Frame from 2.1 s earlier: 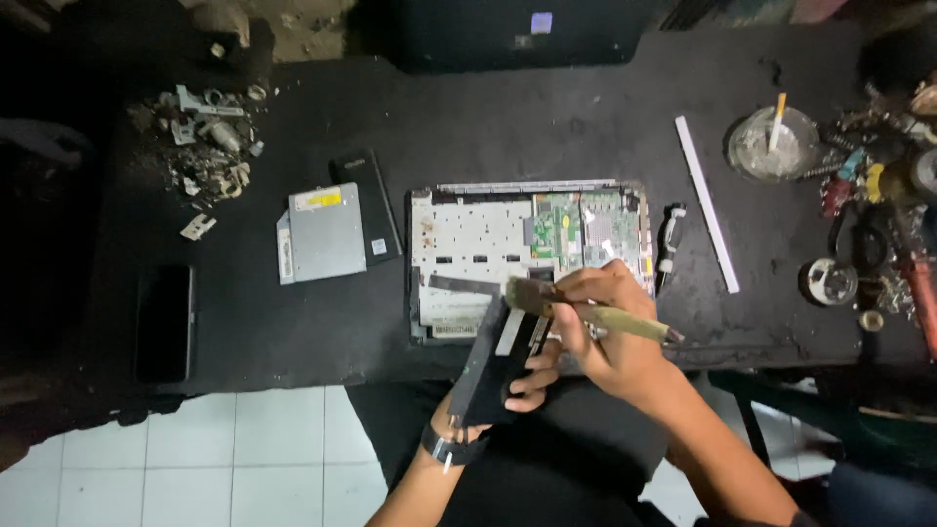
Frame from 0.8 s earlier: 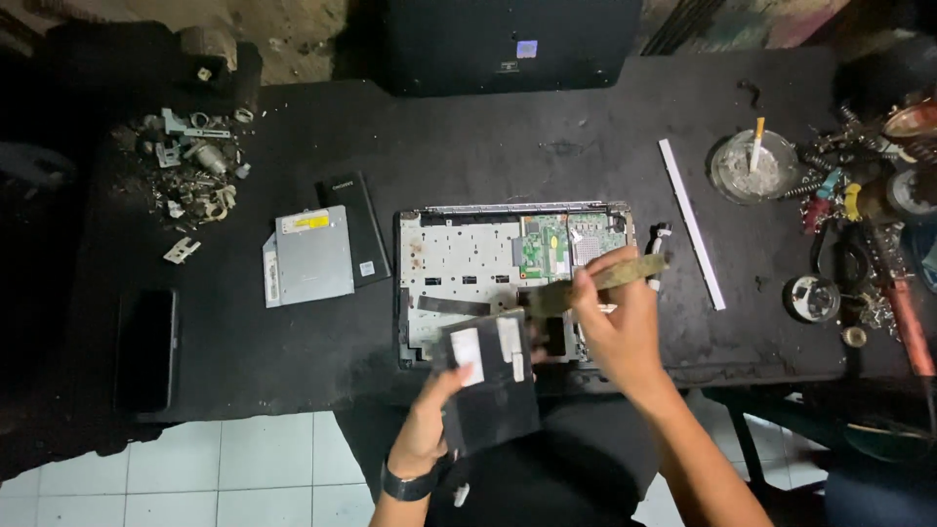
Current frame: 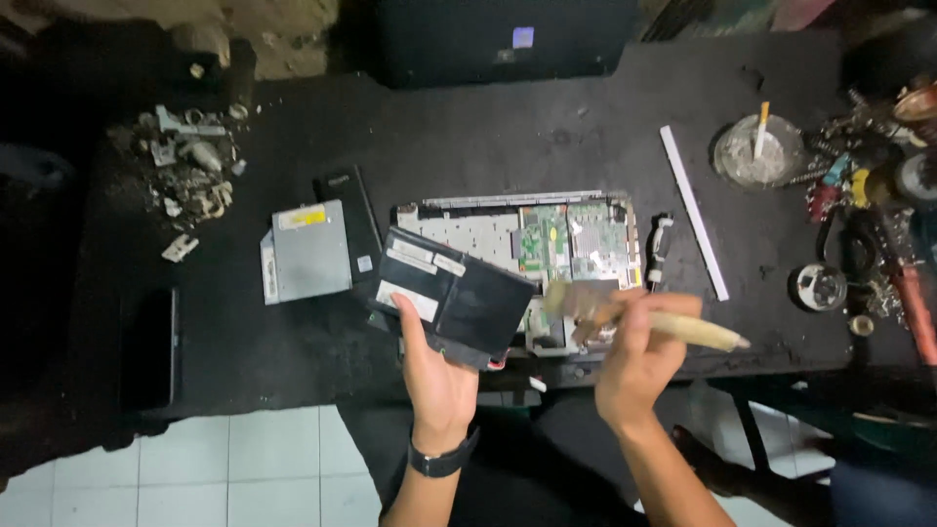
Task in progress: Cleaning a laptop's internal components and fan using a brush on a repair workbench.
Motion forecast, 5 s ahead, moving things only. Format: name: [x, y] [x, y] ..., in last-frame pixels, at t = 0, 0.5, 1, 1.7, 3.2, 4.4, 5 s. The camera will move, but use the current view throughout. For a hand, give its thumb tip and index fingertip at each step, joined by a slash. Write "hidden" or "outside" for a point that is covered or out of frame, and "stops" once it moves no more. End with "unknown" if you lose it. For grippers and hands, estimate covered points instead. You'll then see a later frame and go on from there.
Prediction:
black laptop battery pack: [454, 297] [452, 304] [483, 300] [490, 317] [531, 356] [498, 349] [457, 327]
wooden-handled paintbrush: [644, 318] [615, 338] [556, 386] [546, 365] [630, 282] [623, 294] [617, 339]
left hand: [393, 308]/[423, 261] [379, 321]/[422, 265] [434, 345]/[499, 326] [402, 363]/[487, 298] [514, 351]/[519, 322] [465, 334]/[457, 298] [415, 326]/[426, 293]
right hand: [626, 311]/[629, 315] [613, 324]/[611, 328] [531, 379]/[532, 378] [528, 356]/[532, 346] [617, 271]/[618, 274] [607, 295]/[610, 305] [609, 326]/[609, 331]

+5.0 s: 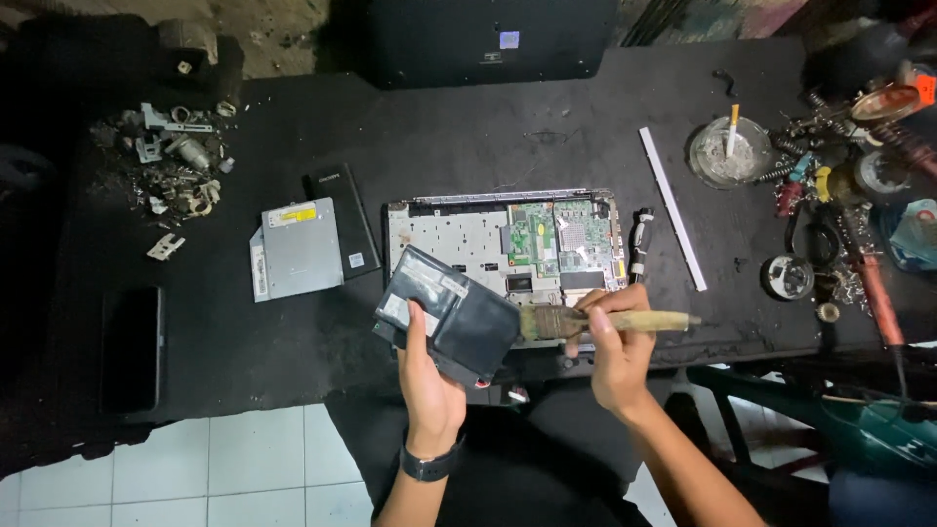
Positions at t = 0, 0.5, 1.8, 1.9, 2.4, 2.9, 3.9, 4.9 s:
black laptop battery pack: [451, 315] [446, 315] [516, 315] [513, 333] [509, 325] [510, 313] [504, 316] [482, 305]
wooden-handled paintbrush: [606, 321] [573, 346] [563, 344] [596, 315] [586, 322] [556, 360] [540, 376] [558, 365]
left hand: [410, 313]/[419, 283] [402, 317]/[425, 282] [518, 345]/[526, 321] [522, 341]/[514, 290] [520, 339]/[516, 301] [515, 347]/[522, 334] [426, 334]/[507, 300] [423, 312]/[464, 276]
right hand: [598, 308]/[598, 313] [568, 334]/[569, 341] [548, 334]/[556, 332] [576, 311]/[581, 311] [569, 310]/[566, 324] [538, 342]/[539, 351] [516, 367]/[530, 373] [546, 353]/[554, 363]

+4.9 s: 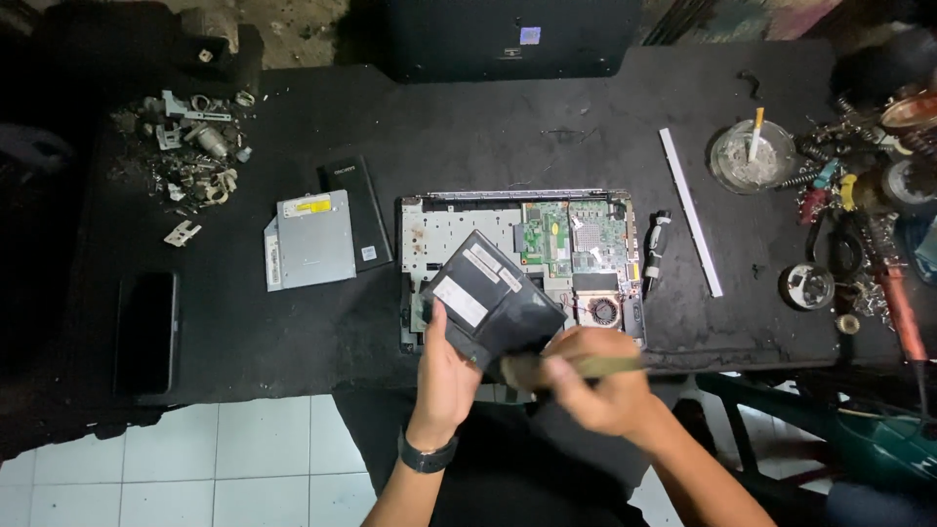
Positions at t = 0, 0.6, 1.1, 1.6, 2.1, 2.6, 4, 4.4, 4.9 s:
black laptop battery pack: [492, 303] [475, 365] [489, 356] [488, 364] [497, 382] [457, 347] [463, 338] [483, 350] [491, 357]
wooden-handled paintbrush: [568, 366] [557, 359] [579, 330] [543, 372] [556, 326] [564, 371] [558, 369] [570, 336] [529, 351]
left hand: [433, 308]/[475, 273] [448, 322]/[483, 277] [430, 307]/[523, 274] [431, 308]/[522, 279] [421, 312]/[508, 278] [398, 309]/[479, 262] [405, 302]/[475, 251] [421, 305]/[491, 262] [436, 305]/[508, 272]
right hand: [556, 353]/[564, 363] [553, 355]/[548, 348] [553, 332]/[552, 348] [526, 355]/[531, 385] [530, 323]/[536, 310] [542, 360]/[551, 371] [532, 367]/[538, 388] [540, 328]/[542, 334] [511, 347]/[514, 341]

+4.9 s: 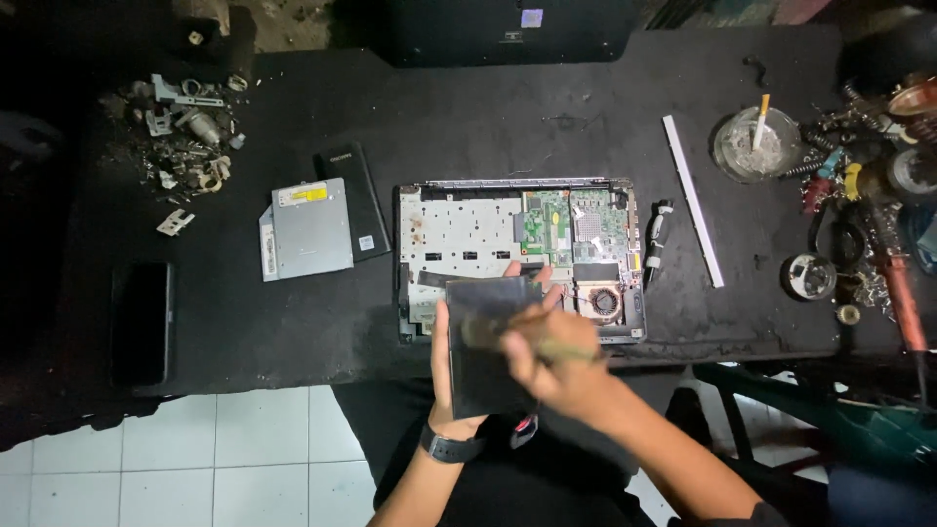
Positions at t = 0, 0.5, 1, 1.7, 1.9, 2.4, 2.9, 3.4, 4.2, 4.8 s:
black laptop battery pack: [492, 348] [497, 350] [485, 342] [422, 122] [455, 100] [454, 109] [457, 120] stops
wooden-handled paintbrush: [530, 343] [586, 292] [527, 398] [728, 323] [729, 319] [724, 318] [721, 321] [722, 322] [726, 328] [730, 331]
left hand: [437, 295]/[510, 262] [442, 295]/[512, 263] [431, 293]/[511, 257] [409, 106]/[392, 81] [430, 83]/[426, 91] [434, 90]/[413, 100] [460, 119]/[443, 90] [578, 117]/[573, 115] outside/[349, 11] [418, 61]/[413, 43]
right hand: [512, 338]/[516, 332] [556, 287]/[558, 287] [521, 378]/[530, 396] [735, 307]/[714, 326] [741, 296]/[713, 324] [733, 294]/[707, 319] [731, 295]/[704, 320] [728, 298]/[702, 324] [729, 311]/[712, 330] [734, 314]/[713, 331]

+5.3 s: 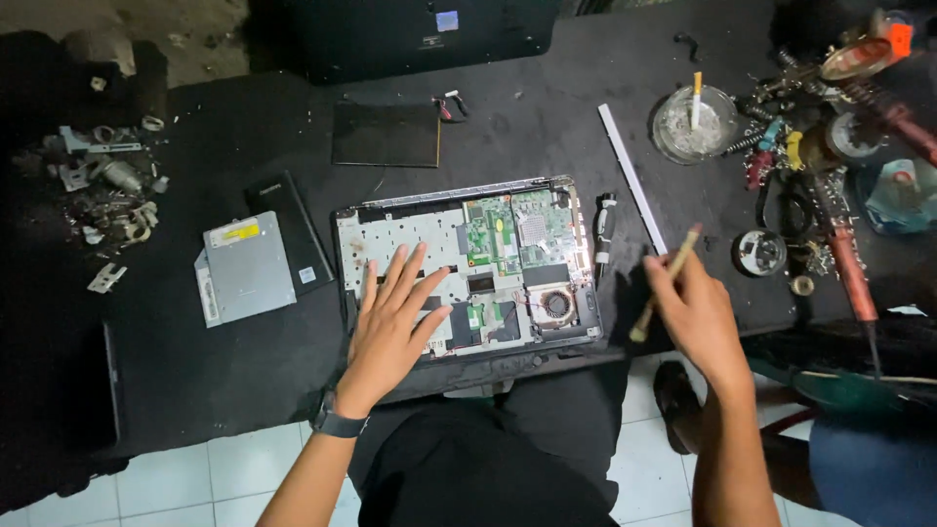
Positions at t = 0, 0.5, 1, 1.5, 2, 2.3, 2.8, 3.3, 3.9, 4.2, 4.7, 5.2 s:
wooden-handled paintbrush: [666, 283] [635, 304] [636, 286] [638, 268] stops
black and white screwdriver: [603, 240] [603, 240] [594, 233] [648, 285] [620, 312] [618, 309] [596, 323] [599, 325] [603, 324] [609, 319] [614, 319] [618, 321]
right hand: [654, 266]/[656, 277] [601, 246]/[632, 258] [595, 247]/[610, 244] [631, 297]/[727, 259] [603, 321]/[655, 294] [604, 318]/[651, 290] [575, 326]/[604, 326] [580, 325]/[621, 314] [580, 325]/[625, 313] [579, 320]/[623, 300] [587, 320]/[633, 298] [586, 322]/[636, 306]

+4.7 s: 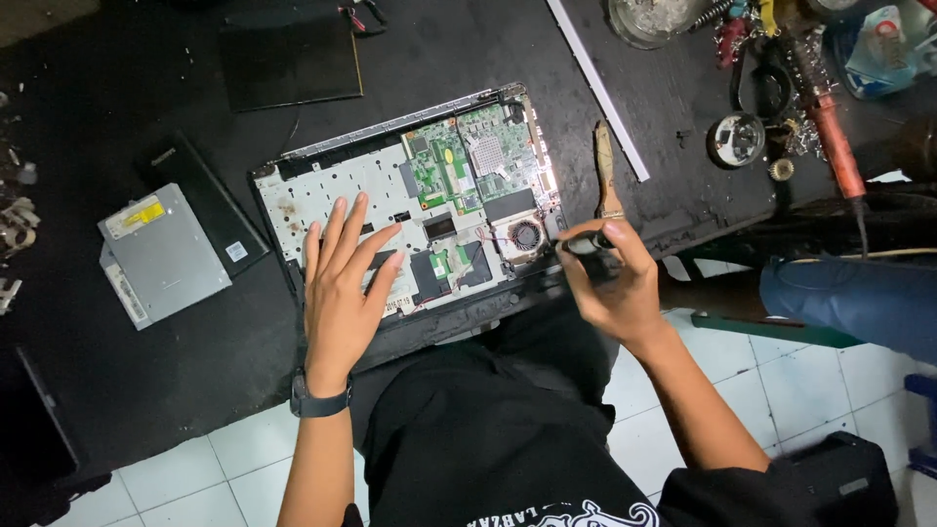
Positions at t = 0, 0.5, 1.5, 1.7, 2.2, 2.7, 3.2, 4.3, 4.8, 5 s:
black and white screwdriver: [587, 243] [593, 245] [591, 250] [588, 254] [623, 241] [533, 270] [583, 252] [599, 258] [565, 254] [558, 249]
right hand: [559, 248]/[606, 217] [558, 250]/[610, 225] [567, 254]/[617, 231] [566, 258]/[624, 233] [588, 258]/[697, 212] [505, 281]/[604, 223] [560, 258]/[637, 221] [580, 262]/[656, 229] [540, 264]/[610, 223] [538, 259]/[595, 223]

